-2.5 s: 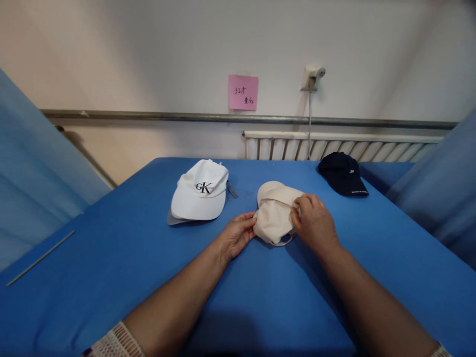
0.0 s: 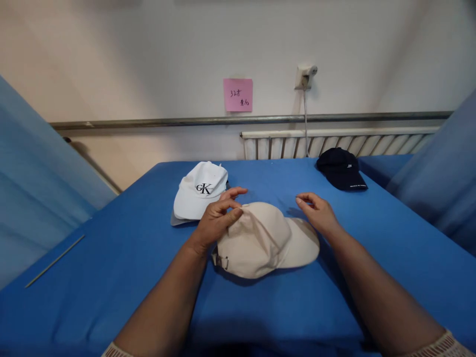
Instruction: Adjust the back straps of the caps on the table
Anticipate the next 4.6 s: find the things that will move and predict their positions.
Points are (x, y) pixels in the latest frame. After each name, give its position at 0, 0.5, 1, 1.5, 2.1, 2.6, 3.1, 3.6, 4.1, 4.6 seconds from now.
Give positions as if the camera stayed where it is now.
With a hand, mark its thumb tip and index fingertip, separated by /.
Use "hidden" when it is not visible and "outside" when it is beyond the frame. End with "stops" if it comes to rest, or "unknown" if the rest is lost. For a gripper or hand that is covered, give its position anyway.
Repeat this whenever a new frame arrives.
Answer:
beige cap: (264, 240) (275, 243) (281, 243) (285, 243) (284, 236) (283, 229) (281, 228) (285, 223) (294, 214) (294, 211)
left hand: (243, 211)/(244, 216) (240, 206)/(242, 200) (254, 227)/(257, 210) (252, 229)/(251, 214) (238, 211)/(236, 207) (253, 212)/(247, 219) (246, 211)/(243, 218) (247, 212)/(245, 218) (255, 218)/(251, 220) (257, 219)/(252, 219)
right hand: (298, 201)/(296, 200) (282, 216)/(281, 206) (283, 217)/(277, 210) (283, 227)/(282, 204) (289, 217)/(288, 199) (289, 211)/(294, 193) (288, 212)/(296, 192) (291, 207)/(303, 190) (324, 205)/(337, 196) (325, 231)/(317, 231)

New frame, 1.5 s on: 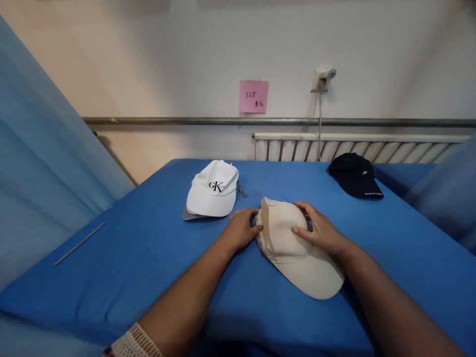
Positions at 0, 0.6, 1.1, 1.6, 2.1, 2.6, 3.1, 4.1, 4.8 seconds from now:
beige cap: (294, 245) (293, 238) (293, 231) (291, 229) (294, 225) (305, 216) (305, 213) (411, 228) (426, 234)
left hand: (262, 227)/(261, 213) (248, 209)/(247, 205) (263, 211)/(256, 218) (257, 210)/(253, 216) (257, 211)/(255, 217) (265, 217)/(260, 219) stops
right hand: (293, 228)/(293, 205) (300, 218)/(299, 201) (300, 213)/(306, 195) (299, 213)/(308, 195) (302, 209)/(315, 192) (337, 210)/(350, 201) (336, 236)/(328, 235) (464, 274)/(462, 262) (458, 280)/(459, 267)

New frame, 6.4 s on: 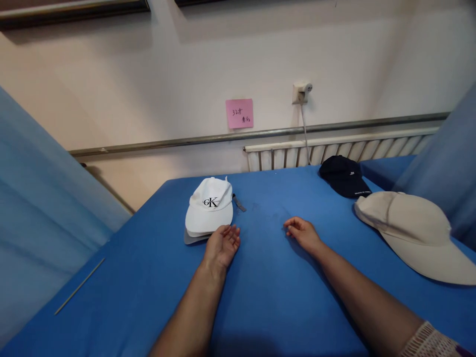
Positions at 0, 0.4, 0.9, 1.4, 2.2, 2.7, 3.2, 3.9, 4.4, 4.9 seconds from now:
white CK logo cap: (210, 205) (210, 200) (217, 191) (281, 235) (273, 216) (271, 213) (271, 214) (272, 211) (267, 212) (267, 212)
left hand: (230, 227)/(231, 226) (223, 217)/(224, 219) (221, 217)/(221, 215) (242, 221)/(242, 223) (256, 204)/(254, 203) (244, 221)/(243, 215) (270, 271)/(281, 268) (271, 242)/(272, 243) stops
right hand: (287, 227)/(285, 226) (287, 229)/(284, 228) (286, 228)/(284, 226) (312, 207)/(308, 210) (306, 208)/(305, 207) (300, 218)/(296, 216) (284, 257)/(285, 245) (285, 236)/(289, 239) (284, 234)/(286, 232) (285, 233)/(287, 233)

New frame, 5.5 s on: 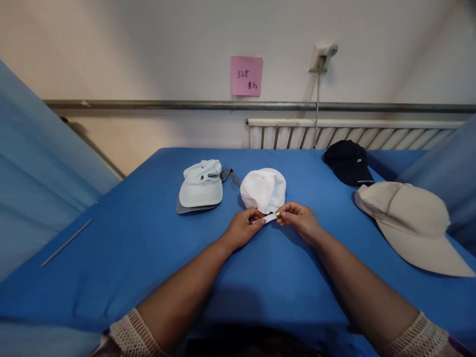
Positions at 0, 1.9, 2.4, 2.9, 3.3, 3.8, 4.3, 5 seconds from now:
left hand: (266, 221)/(265, 222) (273, 230)/(271, 229) (273, 230)/(272, 228) (271, 227)/(270, 227) (269, 224)/(269, 225) (271, 229)/(272, 220) (267, 228)/(268, 225) (266, 220)/(262, 220)

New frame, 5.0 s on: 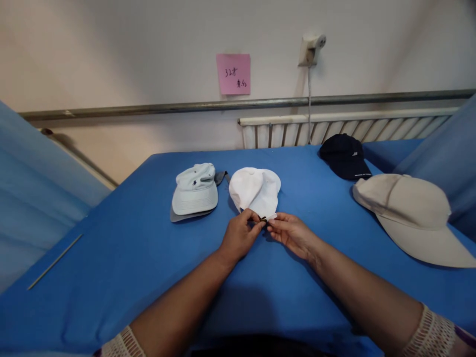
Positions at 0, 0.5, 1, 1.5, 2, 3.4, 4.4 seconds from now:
left hand: (263, 223)/(259, 224) (264, 222)/(261, 222) (263, 220)/(263, 214) (265, 220)/(263, 218) (267, 221)/(264, 220) (263, 217)/(262, 217) (244, 206)/(243, 205)
right hand: (269, 221)/(269, 219) (269, 216)/(269, 216) (270, 216)/(271, 215) (271, 212)/(269, 215) (271, 216)/(271, 215) (268, 220)/(266, 217) (283, 210)/(288, 208)

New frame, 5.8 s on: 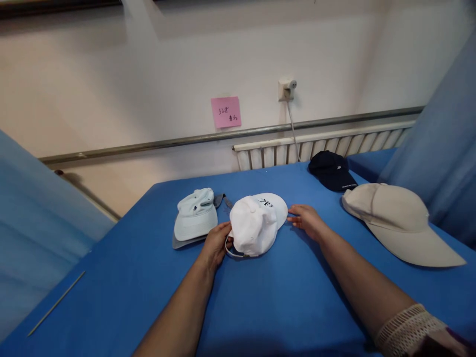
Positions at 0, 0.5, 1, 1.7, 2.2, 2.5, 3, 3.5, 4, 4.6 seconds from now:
white CK logo cap: (257, 224) (254, 232) (256, 234) (284, 171) (292, 169) (294, 170) stops
light blue cap: (196, 214) (196, 214) (196, 214) (196, 214) (196, 214) (196, 214) (196, 214) (196, 214) (198, 213) (204, 208)
left hand: (237, 225)/(237, 224) (239, 235)/(236, 239) unknown

